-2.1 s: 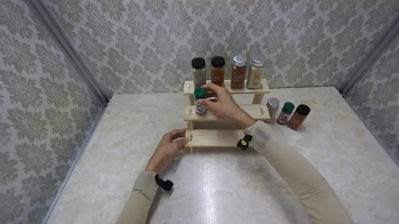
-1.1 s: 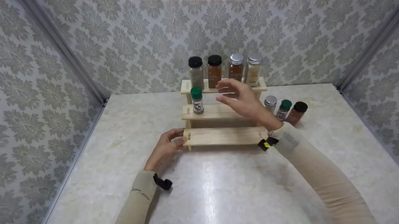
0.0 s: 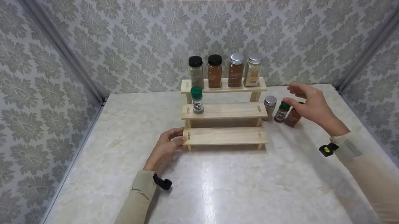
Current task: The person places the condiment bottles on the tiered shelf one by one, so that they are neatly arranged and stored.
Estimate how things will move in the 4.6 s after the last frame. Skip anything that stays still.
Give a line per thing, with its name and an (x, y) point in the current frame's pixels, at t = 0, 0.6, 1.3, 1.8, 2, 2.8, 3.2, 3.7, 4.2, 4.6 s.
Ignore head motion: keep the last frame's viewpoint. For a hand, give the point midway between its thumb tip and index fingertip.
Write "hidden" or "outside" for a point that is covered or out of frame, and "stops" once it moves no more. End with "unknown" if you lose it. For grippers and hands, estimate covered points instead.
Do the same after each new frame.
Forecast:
black-capped jar of reddish-brown spice: (294, 116) (294, 116) (296, 114) (297, 113) (301, 111) (295, 99) (274, 89) (247, 88) (228, 90) (219, 96)
right hand: (281, 91) (293, 99) (291, 108) (294, 106) (298, 103) (293, 91) (271, 81) (242, 80) (223, 83) (213, 89)

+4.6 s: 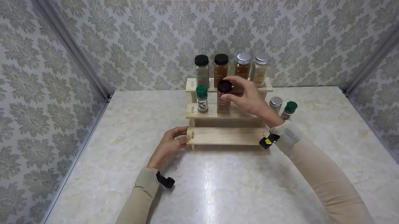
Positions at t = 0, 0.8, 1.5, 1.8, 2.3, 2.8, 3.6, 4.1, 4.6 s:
small green-capped spice bottle with red and white label: (289, 111) (289, 111) (289, 111) (289, 111) (289, 111) (289, 111) (290, 112) (292, 111) (299, 103)
right hand: (219, 88) (216, 91) (239, 88) (260, 90) (283, 94) (291, 100) (284, 109) (287, 108) (293, 100)

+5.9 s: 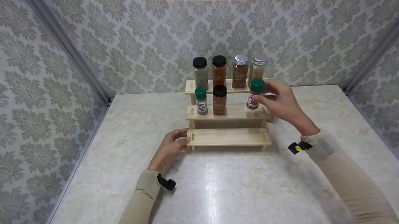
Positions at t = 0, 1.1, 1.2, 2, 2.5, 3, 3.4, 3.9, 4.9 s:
small green-capped spice bottle with red and white label: (255, 94) (240, 101) stops
silver-capped jar of beige spice: (271, 116) (271, 116) (271, 116) (271, 116) (271, 116) (271, 116) (275, 107) (275, 107) (290, 99)
right hand: (250, 90) (236, 97) (236, 96) (268, 83) (276, 90) (272, 101) (270, 104) (270, 104) (285, 93)

